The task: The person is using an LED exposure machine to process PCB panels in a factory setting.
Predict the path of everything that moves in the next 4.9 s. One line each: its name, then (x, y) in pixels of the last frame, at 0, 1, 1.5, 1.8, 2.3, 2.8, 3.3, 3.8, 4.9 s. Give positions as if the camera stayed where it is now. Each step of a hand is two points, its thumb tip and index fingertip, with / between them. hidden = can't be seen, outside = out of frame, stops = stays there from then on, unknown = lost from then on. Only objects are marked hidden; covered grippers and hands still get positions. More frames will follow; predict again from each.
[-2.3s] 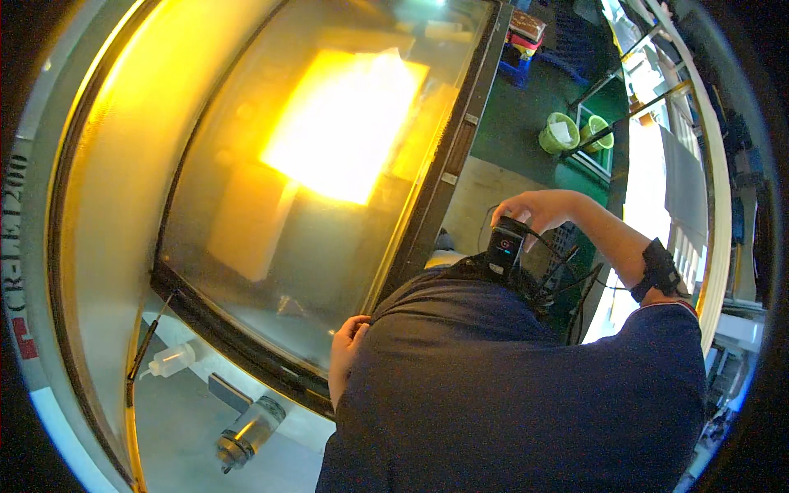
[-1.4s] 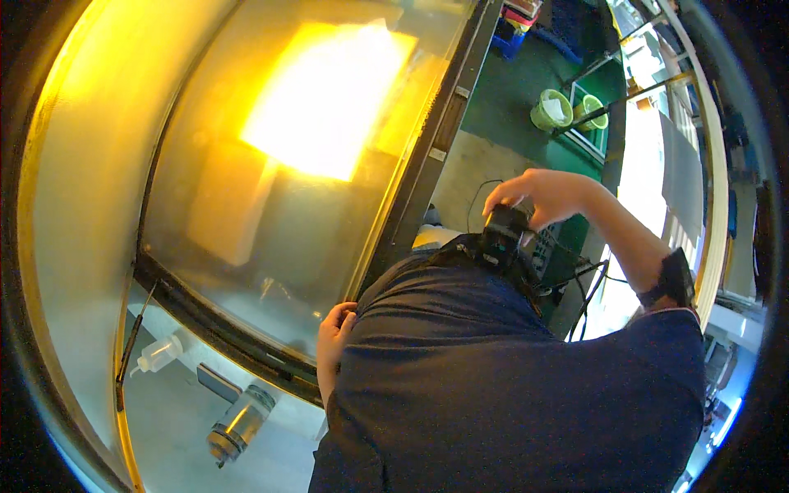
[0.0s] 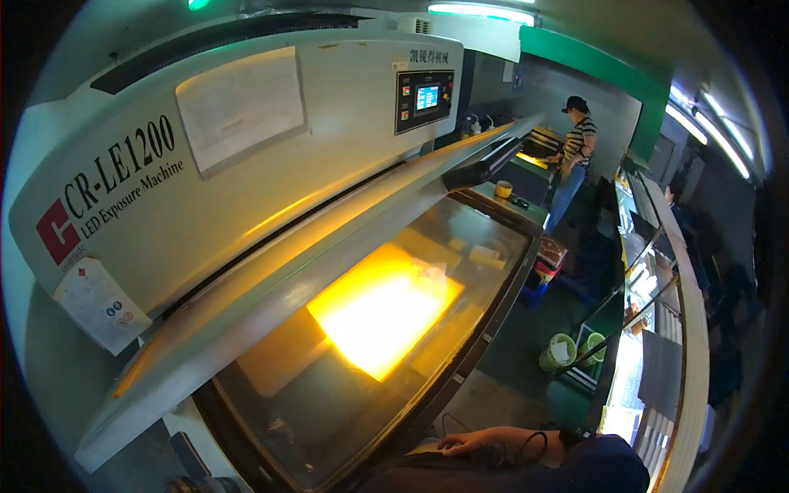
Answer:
black smartphone: hidden hidden (450, 486) (451, 482) (402, 482) (429, 453) (455, 420) (479, 385) (420, 478)
left hand: (339, 478)/(341, 479) outside outside (446, 492)/outside (403, 489)/(387, 488) (400, 472)/(397, 477) (528, 392)/(516, 390) (487, 377)/(481, 357) (421, 481)/(420, 488)
right hand: (443, 453)/(436, 453) (522, 492)/outside outside outside (529, 492)/(519, 492) (441, 445)/(432, 446) (474, 419)/(463, 424) (481, 381)/(468, 392) (439, 492)/(424, 481)

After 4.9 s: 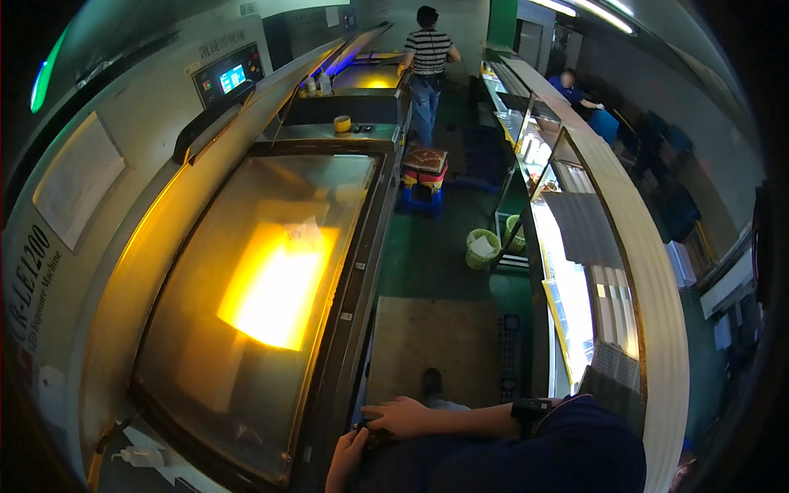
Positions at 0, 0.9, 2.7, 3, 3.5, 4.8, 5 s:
black smartphone: (362, 426) (384, 356) (371, 353) (373, 360) (357, 366) (367, 360) (363, 351)
left hand: (364, 430)/(371, 436) (367, 342)/(376, 344) (359, 356)/(358, 348) (369, 366)/(366, 352) (342, 376)/(341, 368) (364, 366)/(368, 364) (366, 362)/(377, 369)
right hand: (388, 434)/(369, 428) (421, 363)/(403, 362) (387, 367)/(369, 360) (386, 366)/(367, 356) (390, 362)/(369, 352) (383, 368)/(363, 355) (381, 369)/(375, 360)

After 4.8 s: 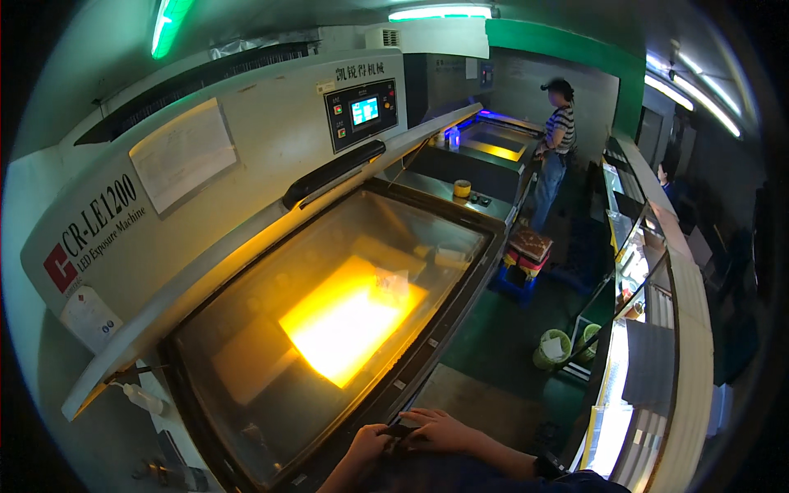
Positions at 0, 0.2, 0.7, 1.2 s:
black smartphone: (398, 431) (400, 421) (367, 456) outside
left hand: (393, 435)/(398, 434) (397, 433)/(403, 441) (343, 434)/(354, 445) outside
right hand: (409, 445)/(397, 427) (407, 443)/(406, 433) (387, 468)/(378, 460) outside

